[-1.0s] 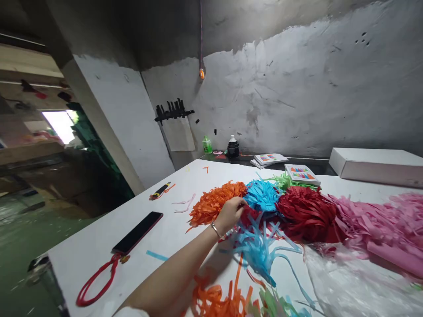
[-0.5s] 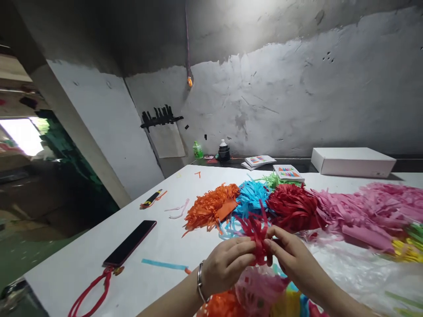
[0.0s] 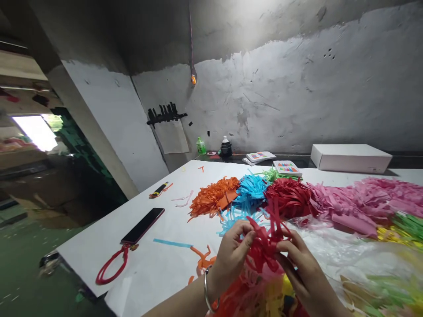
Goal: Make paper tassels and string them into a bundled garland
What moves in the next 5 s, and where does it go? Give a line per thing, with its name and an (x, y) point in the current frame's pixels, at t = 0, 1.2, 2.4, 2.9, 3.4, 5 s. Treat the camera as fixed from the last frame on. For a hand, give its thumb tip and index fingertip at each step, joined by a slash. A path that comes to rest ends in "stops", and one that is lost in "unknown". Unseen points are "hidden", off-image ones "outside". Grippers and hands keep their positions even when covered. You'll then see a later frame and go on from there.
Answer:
red paper tassel: (264, 247) (293, 305) (289, 301) (289, 296) (291, 310) (278, 283)
multicolored tassel garland on white string: (268, 295) (268, 295) outside outside outside outside
left hand: (258, 232)/(258, 243) (303, 299)/(291, 244) (290, 290)/(288, 288) (290, 296)/(289, 295) (295, 300)/(291, 297) (283, 306)/(299, 311)
right hand: (281, 254)/(272, 257) (312, 293)/(304, 300) outside/(301, 315) outside/(305, 315) outside outside

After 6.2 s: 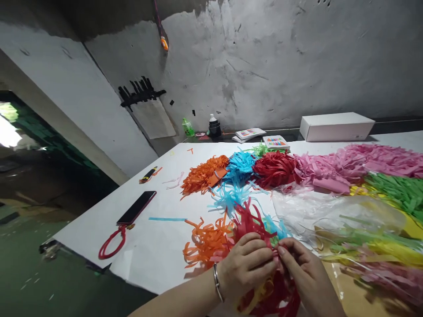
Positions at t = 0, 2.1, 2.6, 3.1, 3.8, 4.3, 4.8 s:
red paper tassel: (252, 229) hidden (265, 243) (266, 245) (261, 239) (257, 239) (269, 231)
blue paper tassel: (231, 197) (233, 195) (244, 256) (247, 261) (247, 266) (235, 253) (260, 268)
orange paper tassel: (211, 240) (211, 240) (211, 240) (211, 240) (211, 240) (211, 240) (219, 255)
multicolored tassel garland on white string: (270, 282) hidden (275, 226) (276, 225) (274, 226) (268, 221) (283, 226)
left hand: (273, 268)/(282, 267) (241, 203)/(243, 205) (253, 233)/(255, 229) (254, 238)/(255, 232) (261, 260)/(254, 221) (278, 288)/(281, 263) (227, 239)/(227, 241)

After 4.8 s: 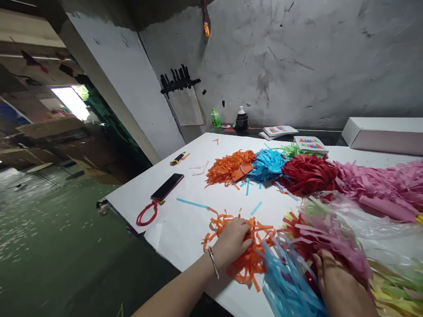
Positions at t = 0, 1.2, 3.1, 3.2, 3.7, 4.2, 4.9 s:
red paper tassel: (301, 242) (299, 248) stops
blue paper tassel: (288, 280) (287, 298) (292, 313) (287, 314) (283, 311) outside (293, 310)
orange paper tassel: (246, 254) (283, 243) (285, 290) (289, 291) (291, 286) (303, 310) (292, 288)
multicolored tassel garland on white string: (321, 242) (324, 243) (317, 247) (318, 247) (317, 247) (329, 250) (327, 251)
left hand: (250, 238)/(250, 239) (281, 266)/(286, 262) (285, 270)/(285, 267) (288, 275)/(288, 273) (292, 284)/(292, 287) (297, 290)/(297, 293) (267, 241)/(261, 241)
right hand: (318, 259)/(309, 265) (312, 267)/(302, 263) (304, 289)/(295, 285) (300, 293)/(294, 294) (303, 280)/(294, 281) (307, 291)/(293, 287) (330, 299)/(327, 271)

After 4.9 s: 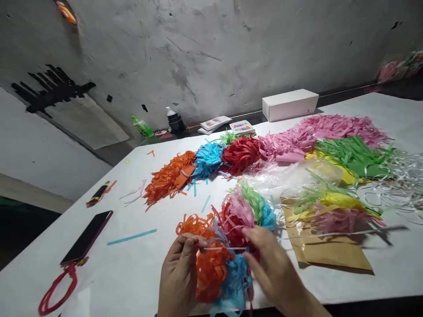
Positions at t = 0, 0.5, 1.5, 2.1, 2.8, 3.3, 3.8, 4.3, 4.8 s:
red paper tassel: (233, 227) (230, 236) (226, 228) (220, 229) (223, 233) (230, 221) (273, 231) (272, 235) (279, 229)
blue paper tassel: (236, 277) (230, 281) (217, 265) (217, 273) (213, 274) (238, 273) (246, 203) (241, 210) hidden
orange paper tassel: (210, 269) (204, 271) (192, 260) (195, 266) (191, 262) (216, 262) (261, 214) (253, 230) (259, 240)
multicolored tassel garland on white string: (246, 216) (242, 223) (265, 226) (268, 225) (271, 223) (286, 220) (282, 210) (282, 210) (287, 206)
left hand: (194, 239)/(196, 240) (186, 233)/(188, 234) (165, 224)/(163, 226) unknown
right hand: (250, 252)/(243, 233) (267, 242)/(261, 230) (323, 208)/(316, 198) (224, 239)/(217, 234) (231, 236)/(223, 221) (238, 223)/(234, 229) (284, 190)/(279, 188) (327, 219)/(317, 207) (320, 208)/(311, 204)

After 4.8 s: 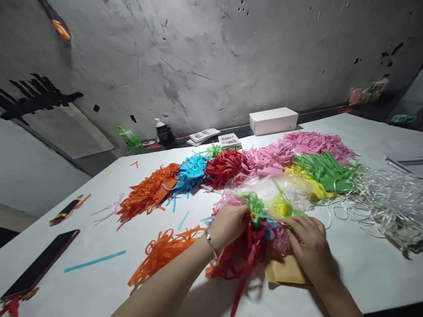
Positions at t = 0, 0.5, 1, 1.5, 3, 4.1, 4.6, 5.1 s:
red paper tassel: (252, 248) (234, 251) (239, 259) (237, 250) (218, 219) (205, 220) stops
blue paper tassel: hidden hidden hidden hidden (201, 236) (186, 241) stops
orange paper tassel: (228, 262) (215, 261) (217, 273) (215, 266) (222, 284) (217, 259) (197, 258) (197, 258)
orange paper tassel: (162, 254) (162, 254) (162, 254) (162, 254) (162, 254) (162, 254) (108, 271) (152, 316)
multicolored tassel garland on white string: (259, 225) (242, 226) (241, 226) (252, 229) (259, 236) (239, 215) (285, 225) (285, 225)
left hand: (248, 220)/(252, 218) (224, 221)/(229, 220) (225, 229)/(232, 227) (220, 227)/(223, 230) (244, 236)/(240, 243) (220, 256)/(222, 237) (143, 260)/(151, 241) (221, 285)/(220, 242)
right hand: (289, 226)/(282, 222) (312, 223)/(306, 210) (257, 233)/(245, 226) (289, 229)/(285, 227) (258, 231)/(263, 247) unknown

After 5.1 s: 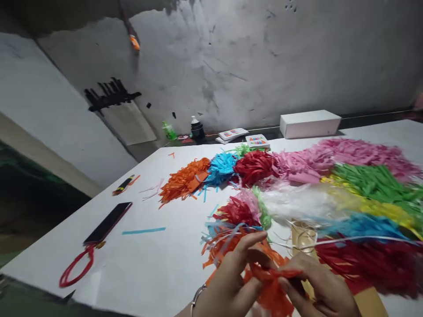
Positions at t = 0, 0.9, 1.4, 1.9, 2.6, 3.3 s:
orange paper tassel: (270, 282) (308, 279) (346, 286) (329, 273) (306, 256) (305, 249)
multicolored tassel garland on white string: (317, 236) (317, 236) (321, 233) (327, 234) (328, 240) (323, 240)
left hand: (266, 278)/(266, 236) (302, 273)/(310, 278) (300, 239)/(304, 237) (298, 240)/(302, 247) (295, 234)/(297, 241) (307, 246)/(309, 253)
right hand: (280, 278)/(277, 279) (315, 266)/(309, 274) (397, 290)/(385, 288) unknown

